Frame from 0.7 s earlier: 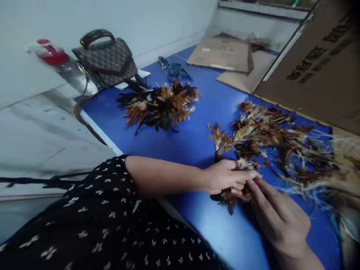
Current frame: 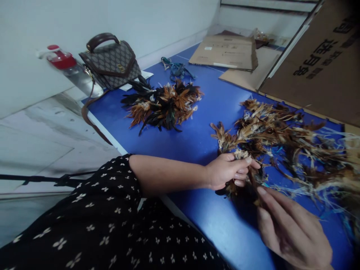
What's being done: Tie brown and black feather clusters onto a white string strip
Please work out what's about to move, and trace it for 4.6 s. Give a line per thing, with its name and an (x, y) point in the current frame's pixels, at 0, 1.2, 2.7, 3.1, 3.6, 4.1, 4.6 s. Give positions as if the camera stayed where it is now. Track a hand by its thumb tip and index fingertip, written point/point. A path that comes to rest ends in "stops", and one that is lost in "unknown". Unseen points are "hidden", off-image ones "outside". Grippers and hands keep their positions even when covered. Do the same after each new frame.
brown and black feather bunch: (239, 176) (244, 180) (250, 190) (250, 192) (241, 191) (244, 191) (243, 195)
left hand: (256, 159)/(259, 168) (266, 169)/(262, 179) (272, 187)/(256, 196) (282, 200)/(259, 204) (276, 227)/(253, 220) (271, 199)/(258, 205) (266, 195)/(257, 199)
right hand: (258, 207)/(262, 195) (258, 183)/(254, 185) (267, 188)/(262, 175) (268, 188)/(263, 189) (255, 194)/(251, 179) (268, 190)/(257, 176) (263, 196)/(261, 173)

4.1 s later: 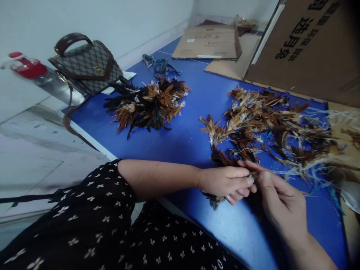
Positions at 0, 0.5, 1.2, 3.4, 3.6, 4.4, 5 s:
brown and black feather bunch: (236, 180) (236, 184) (248, 184) (245, 184) (245, 184) (239, 167) (240, 168)
left hand: (262, 183)/(250, 191) (257, 181)/(249, 186) (257, 170)/(251, 179) (253, 169)/(248, 179) (253, 170)/(249, 180) (237, 137)/(237, 147) (244, 142)/(240, 150)
right hand: (259, 175)/(248, 163) (255, 182)/(250, 160) (315, 174)/(312, 171) unknown

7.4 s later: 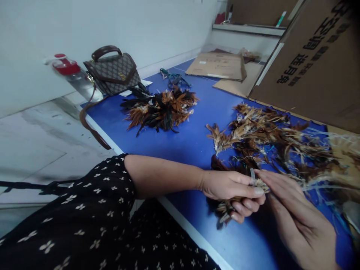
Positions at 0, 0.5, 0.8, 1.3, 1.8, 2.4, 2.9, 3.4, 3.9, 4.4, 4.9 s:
brown and black feather bunch: (242, 191) (238, 195) (241, 205) (244, 195) (250, 202) (243, 179) (250, 205) (248, 189) (247, 186) (246, 190) (246, 189)
white string strip: (253, 176) (252, 182) (257, 200) (258, 183) (254, 192) (250, 180) (258, 208) (256, 183) (254, 177) (255, 180) (252, 180)
left hand: (276, 196)/(254, 204) (270, 219)/(252, 212) (273, 229)/(253, 225) (274, 196)/(257, 204) (277, 217)/(259, 224) (256, 178)/(243, 176) (255, 228)/(246, 223) (264, 190)/(249, 187) (262, 180)/(253, 180) (259, 180)/(255, 181) (252, 179)/(247, 183)
right hand: (269, 199)/(259, 181) (271, 200)/(268, 178) (262, 195)/(252, 191) (262, 193)/(256, 189) (254, 193)/(254, 195) (255, 196)/(252, 193) (261, 203)/(260, 206) (255, 194)/(257, 204) (254, 195)/(252, 201) (256, 195)/(252, 198) (251, 194)/(249, 201)

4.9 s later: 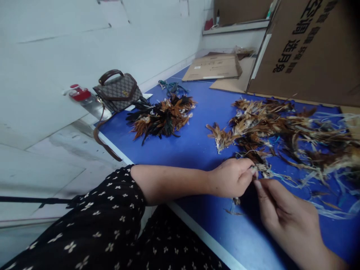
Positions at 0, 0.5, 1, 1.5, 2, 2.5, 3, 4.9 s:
brown and black feather bunch: (251, 184) (250, 188) (251, 190) (248, 194) (250, 205) (249, 204) (245, 199) (253, 188)
white string strip: (256, 173) (262, 189) (262, 178) (262, 179) (265, 186) (264, 183) (259, 178) (269, 169)
left hand: (256, 173)/(252, 178) (252, 200)/(248, 203) (253, 186)/(253, 187) (252, 188)/(252, 188) (257, 194)/(254, 195) (255, 193)/(254, 195) (251, 181)/(252, 183) (256, 168)/(274, 171)
right hand: (256, 188)/(256, 195) (265, 195)/(267, 202) (265, 195)/(264, 201) (266, 190)/(267, 200) (271, 190)/(272, 202) (275, 192)/(275, 203) (263, 189)/(267, 201) unknown

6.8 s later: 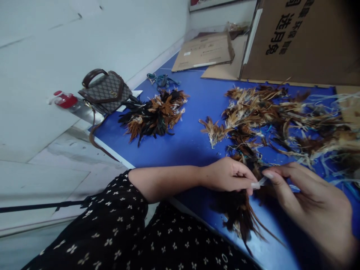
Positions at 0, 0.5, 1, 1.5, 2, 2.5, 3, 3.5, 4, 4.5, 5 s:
brown and black feather bunch: (239, 208) (238, 209) (236, 199) (237, 196) (235, 195) (236, 195) (236, 193) (234, 191) (234, 195) stops
white string strip: (261, 181) (264, 165) (257, 175) (255, 181) (261, 170) (267, 179) (266, 172) (264, 173) (262, 170) (249, 176) (251, 177)
left hand: (264, 198)/(257, 192) (263, 195)/(253, 194) (260, 184)/(251, 185) (255, 187)/(243, 175) (251, 182)/(247, 181) (251, 175)/(252, 177) (252, 174)/(246, 175) (254, 172)/(245, 174) (250, 176)/(243, 175) (245, 181)/(244, 181) (250, 181)/(246, 180)
right hand: (266, 174)/(264, 176) (276, 175)/(274, 171) (260, 184)/(259, 181) (264, 191)/(263, 189) (249, 174)/(250, 174) (252, 176)/(251, 170) (258, 177)/(257, 172) (252, 178)/(258, 184) (250, 179)/(256, 187) (247, 182)/(251, 191) (253, 184)/(246, 172)

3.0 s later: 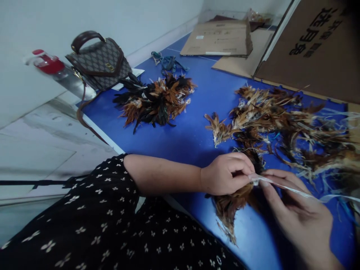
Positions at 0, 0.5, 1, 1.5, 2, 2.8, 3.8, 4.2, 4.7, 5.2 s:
brown and black feather bunch: (236, 199) (234, 196) (233, 200) (230, 201) (232, 202) (234, 200) (246, 198) (252, 201) (248, 196) (251, 200)
white string strip: (273, 182) (270, 183) (266, 179) (252, 183) (254, 184) (255, 183) (259, 182) (264, 187) (262, 186) (276, 189)
left hand: (257, 182)/(251, 182) (260, 181)/(250, 182) (254, 183)/(246, 181) (246, 187)/(244, 187) (252, 188)/(248, 187) (255, 190)/(244, 178) (254, 182)/(255, 186) (252, 186)/(260, 192) (252, 180)/(254, 187) (263, 185)/(258, 185)
right hand: (261, 186)/(261, 181) (254, 185)/(258, 192) (251, 186)/(255, 194) (250, 190)/(252, 199) (254, 192)/(249, 179) (260, 195)/(258, 190) (258, 183)/(262, 175) (262, 191)/(260, 187) (275, 186)/(273, 187) (294, 193)/(286, 189)

